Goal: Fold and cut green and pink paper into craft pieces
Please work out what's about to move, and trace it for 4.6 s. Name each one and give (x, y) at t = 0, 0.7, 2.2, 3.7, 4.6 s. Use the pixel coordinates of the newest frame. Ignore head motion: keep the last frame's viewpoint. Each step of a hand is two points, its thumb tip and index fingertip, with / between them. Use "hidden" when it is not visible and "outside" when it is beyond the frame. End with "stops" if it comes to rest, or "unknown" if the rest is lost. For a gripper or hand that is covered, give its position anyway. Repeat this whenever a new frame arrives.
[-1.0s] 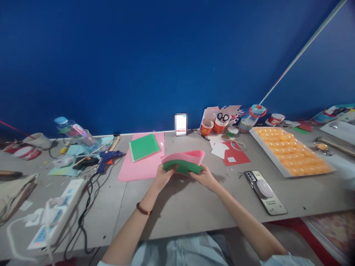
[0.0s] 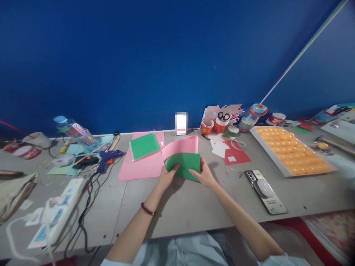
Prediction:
stacked green and pink paper sheets: (183, 157) (187, 165) (174, 155) (169, 154) (176, 159)
right hand: (191, 168)/(193, 157) (166, 147)/(167, 146) (190, 162)/(190, 164) (188, 167)/(188, 167) (188, 169)/(186, 167)

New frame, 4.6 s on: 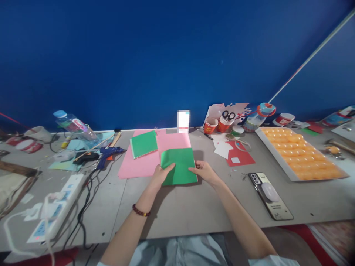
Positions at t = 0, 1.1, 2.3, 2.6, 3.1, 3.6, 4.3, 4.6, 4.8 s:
stacked green and pink paper sheets: (177, 158) (186, 167) (187, 169) (183, 164) (187, 170) (188, 172) (178, 158) stops
left hand: (175, 163)/(174, 161) (183, 171)/(182, 167) (184, 173)/(183, 169) (180, 169)/(179, 164) (185, 175)/(184, 171) (186, 177)/(184, 172) (176, 163)/(174, 161) stops
right hand: (189, 169)/(187, 167) (200, 157)/(200, 157) (200, 157)/(198, 155) (196, 159)/(194, 161) (204, 155)/(204, 155) (209, 152)/(208, 152) (192, 164)/(191, 163) stops

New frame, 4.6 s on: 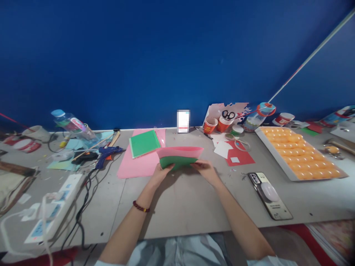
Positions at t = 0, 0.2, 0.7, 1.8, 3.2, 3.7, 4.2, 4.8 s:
stacked green and pink paper sheets: (179, 157) (179, 157) (179, 156) (177, 154) (171, 151) (179, 155) (181, 157) (184, 160)
right hand: (191, 164)/(190, 164) (191, 164)/(190, 164) (192, 164)/(191, 167) (192, 164)/(192, 168) (192, 163)/(193, 167) (195, 159)/(199, 167) (197, 158)/(198, 163) (198, 158)/(195, 162)

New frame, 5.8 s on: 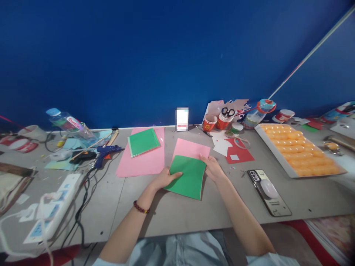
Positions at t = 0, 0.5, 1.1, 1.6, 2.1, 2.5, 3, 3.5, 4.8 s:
stacked green and pink paper sheets: (188, 167) (183, 163) (184, 164) (186, 166) (186, 166) (187, 168) (188, 168) (184, 163) (177, 156)
left hand: (183, 173)/(184, 171) (178, 169)/(179, 166) (179, 169)/(180, 167) (179, 171)/(181, 168) (181, 173)/(181, 170) (181, 174)/(181, 173) (182, 173)/(182, 174) (178, 168)/(177, 171) (174, 163)/(173, 165)
right hand: (200, 155)/(196, 156) (198, 156)/(195, 157) (200, 154)/(197, 156) (204, 152)/(201, 155) (206, 151)/(203, 150) (208, 150)/(206, 151) (208, 150)/(206, 150) (200, 154)/(198, 156) (191, 161)/(189, 164)

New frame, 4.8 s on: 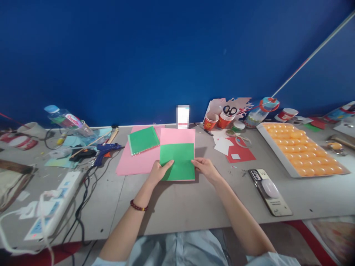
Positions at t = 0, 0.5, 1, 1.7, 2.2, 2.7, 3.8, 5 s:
stacked green and pink paper sheets: (177, 154) (174, 151) (170, 149) stops
left hand: (175, 162)/(173, 164) (172, 158)/(170, 162) (169, 156)/(168, 156) stops

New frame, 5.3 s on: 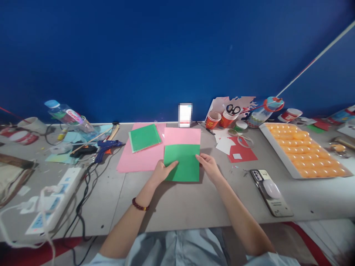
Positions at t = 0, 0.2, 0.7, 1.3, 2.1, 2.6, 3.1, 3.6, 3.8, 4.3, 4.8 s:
stacked green and pink paper sheets: (182, 154) (185, 157) (184, 157) (184, 159) (183, 159) (183, 159) (184, 160) (180, 155) (175, 150) stops
left hand: (178, 162)/(176, 163) (181, 165)/(179, 166) (175, 158)/(177, 162) (168, 153)/(169, 158) (170, 154)/(169, 157) (170, 154)/(168, 160) (170, 155)/(170, 158) (166, 152)/(166, 155) (161, 150)/(161, 151) stops
right hand: (196, 156)/(195, 161) (200, 153)/(197, 155) (200, 153)/(197, 153) (199, 153)/(196, 153) (198, 154)/(195, 154) (199, 153)/(195, 153) (199, 153)/(195, 153) (195, 157)/(192, 157) (194, 158)/(192, 157) (197, 154)/(193, 154) (197, 155)/(193, 154)

